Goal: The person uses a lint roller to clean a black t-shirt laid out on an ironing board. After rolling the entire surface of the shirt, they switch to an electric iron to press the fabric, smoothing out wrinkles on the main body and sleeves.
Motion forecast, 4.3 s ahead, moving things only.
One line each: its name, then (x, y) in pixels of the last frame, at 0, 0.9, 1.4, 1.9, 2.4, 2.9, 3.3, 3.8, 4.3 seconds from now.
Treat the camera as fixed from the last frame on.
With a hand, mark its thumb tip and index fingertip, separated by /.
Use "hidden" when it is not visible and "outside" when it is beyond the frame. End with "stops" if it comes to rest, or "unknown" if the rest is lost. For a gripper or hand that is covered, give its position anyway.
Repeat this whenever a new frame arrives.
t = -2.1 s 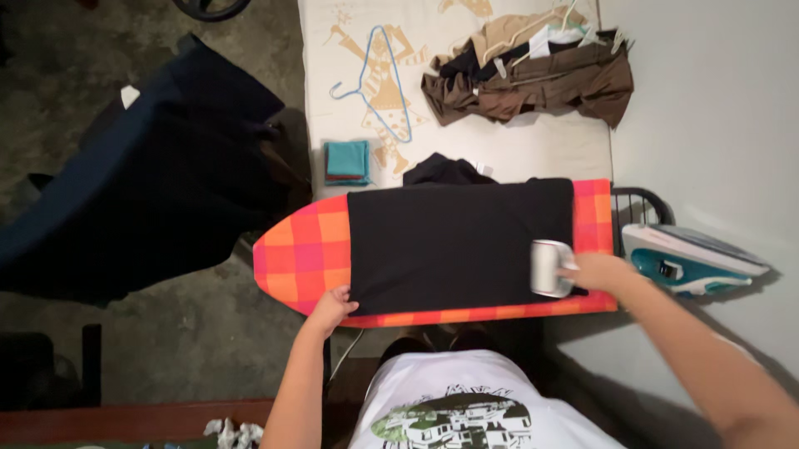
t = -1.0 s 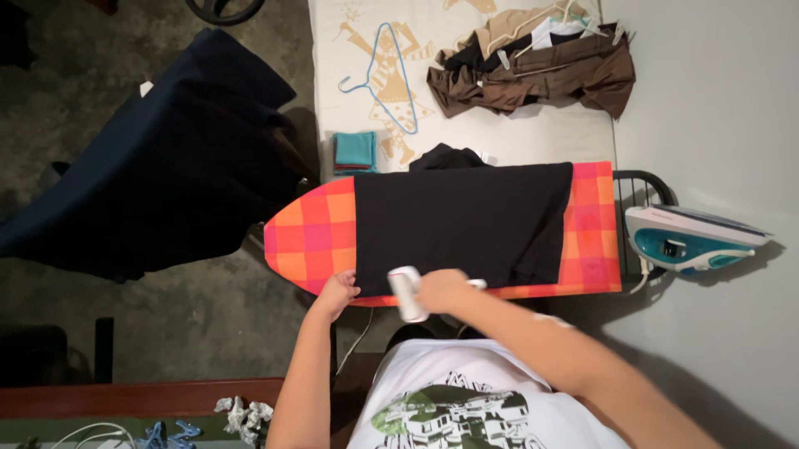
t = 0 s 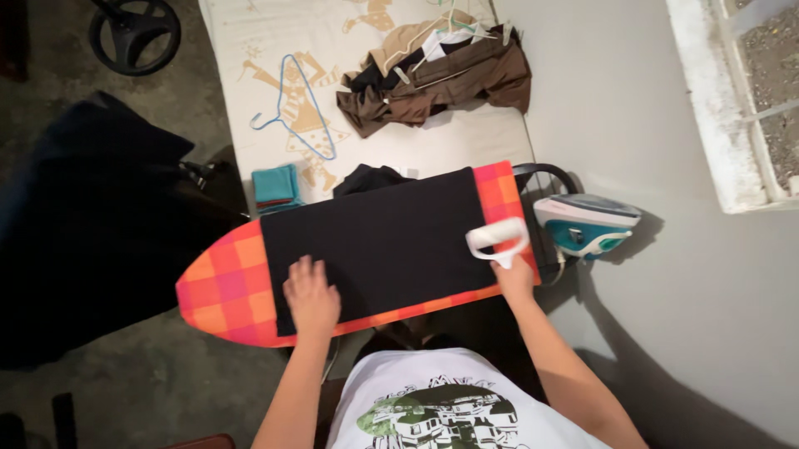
white lint roller: (499, 241) (468, 286) (447, 207) (442, 164) (437, 274) (439, 279) (411, 184) (405, 221) (414, 267)
left hand: (333, 290)/(316, 262) (440, 325)/(461, 305) (443, 318)/(467, 297) (441, 316)/(463, 297) (417, 331)/(435, 308) (413, 332)/(435, 305) (410, 328)/(427, 309) (387, 327)/(408, 302) (389, 327)/(409, 302)
right hand: (493, 263)/(502, 257) (473, 301)/(468, 308) (451, 223)/(450, 236) (445, 189)/(444, 202) (438, 279)/(439, 291) (442, 285)/(441, 299) (412, 208)/(410, 215) (406, 236)/(406, 249) (414, 270)/(414, 287)

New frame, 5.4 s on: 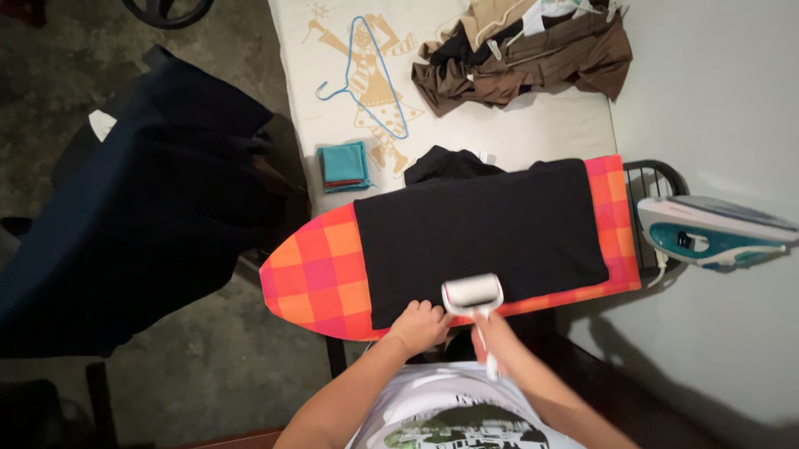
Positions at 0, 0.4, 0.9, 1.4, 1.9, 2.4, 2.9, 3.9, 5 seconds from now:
white lint roller: (473, 297) (448, 169) (422, 273) (415, 279) (401, 325) (388, 308) (528, 155) (594, 252) (554, 277)
black t-shirt: (478, 237) (478, 237) (478, 237) (478, 237) (478, 237) (478, 237) (448, 261) (455, 260) (466, 247)
left hand: (444, 329)/(455, 308) (436, 332)/(449, 308) (414, 344)/(413, 314) (411, 344)/(411, 315) (377, 353)/(372, 335) (379, 354)/(374, 331) (354, 322)/(350, 317) (335, 300)/(336, 299) (499, 334)/(528, 318)
right hand: (473, 303)/(471, 310) (445, 186)/(440, 200) (424, 268)/(423, 286) (417, 275)/(416, 295) (402, 319)/(402, 335) (387, 293)/(386, 313) (498, 183)/(503, 184) (584, 295)/(587, 286) (558, 296)/(565, 294)

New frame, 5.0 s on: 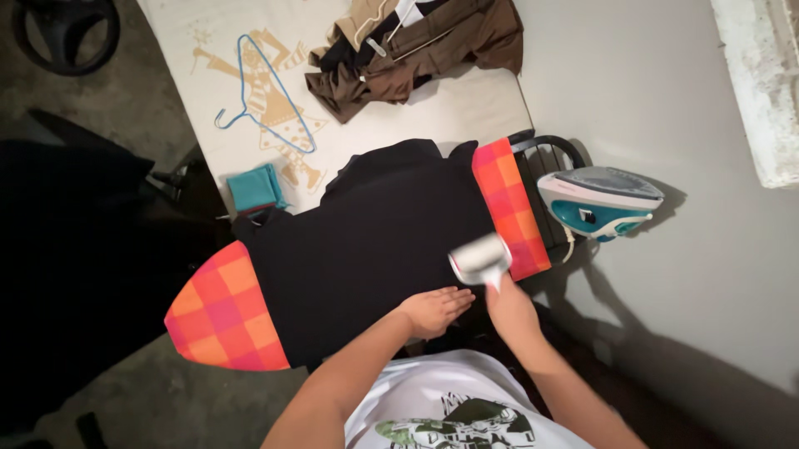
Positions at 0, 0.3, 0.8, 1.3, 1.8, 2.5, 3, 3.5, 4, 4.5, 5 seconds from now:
white lint roller: (482, 261) (470, 235) (448, 173) (446, 193) (443, 225) (415, 200) (426, 249) (461, 305) (437, 291) (352, 186) (344, 225)
left hand: (441, 325)/(466, 304) (445, 325)/(469, 303) (444, 322)/(465, 303) (421, 337)/(443, 312) (414, 328)/(433, 304) (420, 327)/(437, 309) (401, 334)/(415, 312) (393, 331)/(406, 313) (388, 335)/(409, 313) (345, 332)/(344, 314) (293, 325)/(293, 327)
right hand: (487, 279)/(495, 275) (477, 259)/(483, 249) (456, 198)/(466, 195) (460, 224)/(467, 220) (454, 248)/(459, 241) (427, 228)/(438, 225) (436, 270)/(442, 263) (468, 321)/(476, 312) (441, 304)/(446, 298) (362, 218)/(368, 218) (351, 235)/(352, 250)

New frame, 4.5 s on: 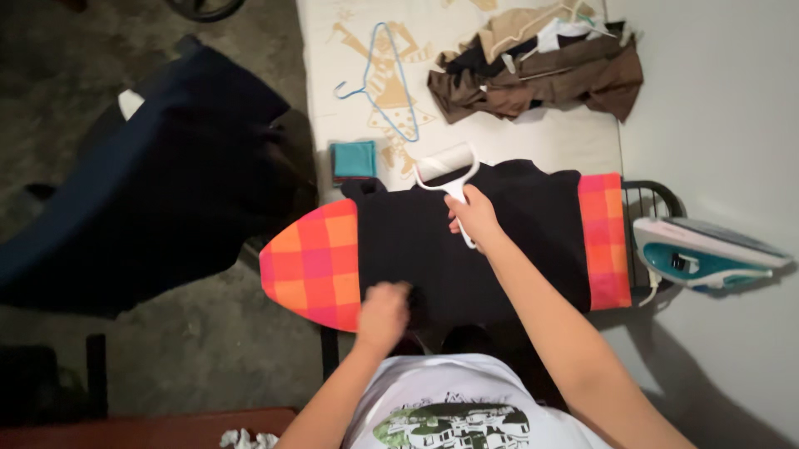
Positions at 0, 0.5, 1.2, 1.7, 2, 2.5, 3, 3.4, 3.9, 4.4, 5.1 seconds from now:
white lint roller: (448, 171) (425, 207) (432, 311) (407, 301) (384, 219) (373, 221) (357, 229) (350, 209) (359, 212) (370, 196) (394, 293)
left hand: (401, 308)/(404, 290) (344, 289)/(342, 291) (342, 292)/(339, 292) (354, 301)/(347, 293) (360, 311)/(360, 308) (364, 315)/(363, 314) (363, 318)/(362, 311) (363, 321)/(361, 313) (360, 321)/(360, 315) (357, 319)/(356, 311) (352, 314)/(352, 315)
right hand: (449, 203)/(453, 205) (428, 218)/(425, 232) (428, 283)/(426, 306) (406, 294)/(405, 317) (386, 221)/(382, 245) (374, 228)/(375, 253) (357, 235)/(349, 254) (351, 210)/(336, 229) (359, 217)/(345, 232) (367, 200)/(355, 211) (397, 279)/(392, 299)

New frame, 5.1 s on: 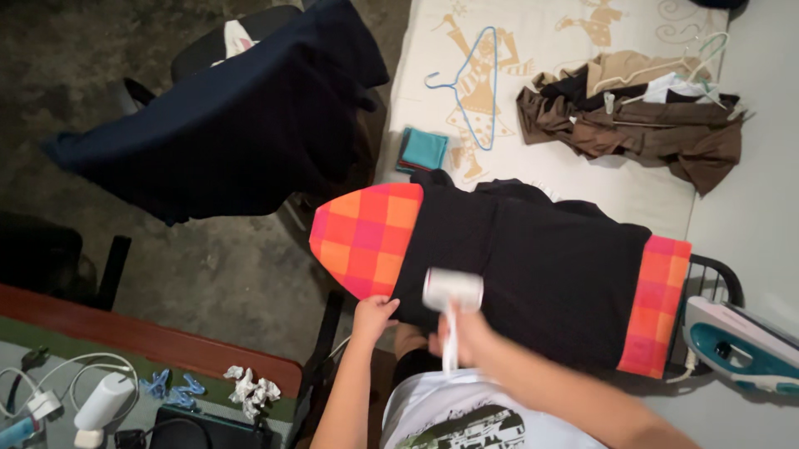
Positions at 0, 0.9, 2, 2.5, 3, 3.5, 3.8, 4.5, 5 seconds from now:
white lint roller: (452, 293) (489, 210) (521, 281) (530, 261) (547, 234) (586, 258) (594, 311) (643, 235) (641, 280)
black t-shirt: (521, 274) (521, 274) (521, 274) (521, 274) (521, 274) (521, 274) (521, 274) (510, 268) (505, 264)
left hand: (397, 299)/(395, 301) (403, 207)/(395, 213) (404, 204)/(394, 206) (489, 247)/(487, 219) (510, 267)/(517, 237) (512, 271)/(522, 240) (511, 269)/(521, 238) (410, 229)/(393, 208) (395, 231)/(388, 229)
right hand: (457, 280)/(449, 298) (487, 223)/(471, 235) (526, 279)/(524, 305) (530, 274)/(530, 293) (550, 251)/(547, 274) (587, 268)/(579, 289) (594, 313)/(590, 338) (613, 253)/(625, 251) (611, 300)/(618, 299)

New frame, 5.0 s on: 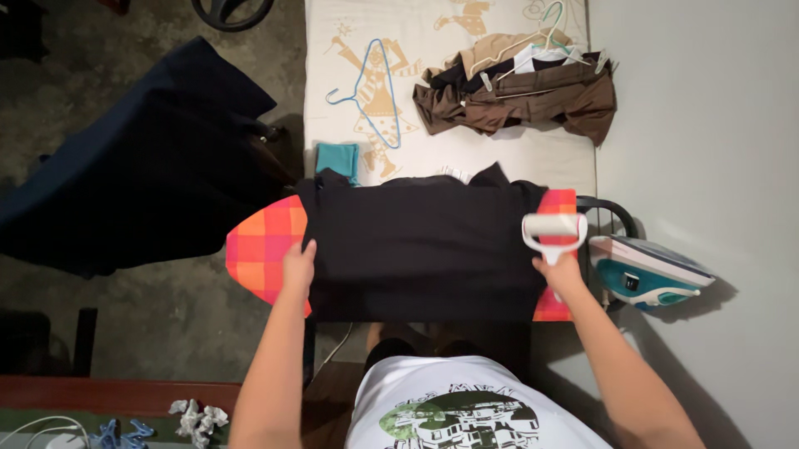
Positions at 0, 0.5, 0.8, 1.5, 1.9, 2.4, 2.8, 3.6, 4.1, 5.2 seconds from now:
white lint roller: (554, 234) (559, 291) (566, 218) (542, 190) (546, 162) (567, 228) (515, 310) (512, 260) (522, 308) (476, 214)
black t-shirt: (422, 249) (429, 241) (427, 251) (429, 245) (437, 249) (442, 236) stops
left hand: (314, 242)/(310, 242) (323, 293)/(310, 286) (323, 240)/(294, 235) (346, 200)/(335, 187) (344, 187)/(338, 186) (457, 293)/(466, 280) (462, 340)/(484, 330) (459, 323)/(481, 305) (438, 318)/(460, 304) (420, 215)/(419, 187)
right hand: (532, 260)/(540, 258) (537, 304)/(545, 297) (538, 241)/(548, 242) (524, 211)/(534, 199) (524, 186)/(529, 187) (553, 255)/(557, 256) (514, 336)/(519, 314) (513, 283)/(510, 267) (523, 328)/(519, 310) (480, 240)/(477, 228)

